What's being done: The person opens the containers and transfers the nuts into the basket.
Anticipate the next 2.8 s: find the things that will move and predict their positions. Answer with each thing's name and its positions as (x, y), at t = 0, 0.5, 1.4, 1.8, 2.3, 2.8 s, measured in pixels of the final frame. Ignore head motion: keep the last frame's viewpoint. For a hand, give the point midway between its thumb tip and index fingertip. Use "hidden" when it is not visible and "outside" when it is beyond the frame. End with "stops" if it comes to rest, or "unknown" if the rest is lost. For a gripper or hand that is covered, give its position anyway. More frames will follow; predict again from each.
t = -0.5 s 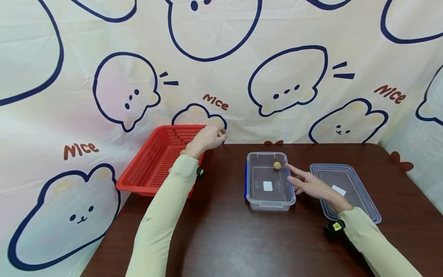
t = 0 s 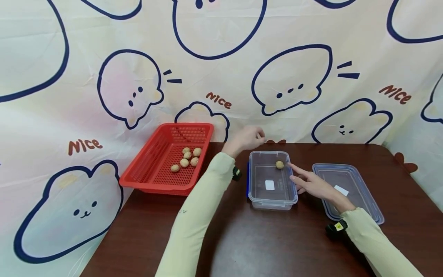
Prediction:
small round tan nut: (280, 165) (280, 165) (282, 167) (282, 167) (279, 155) (262, 137)
left hand: (260, 140) (274, 155) (279, 169) (278, 170) (276, 156) (257, 138)

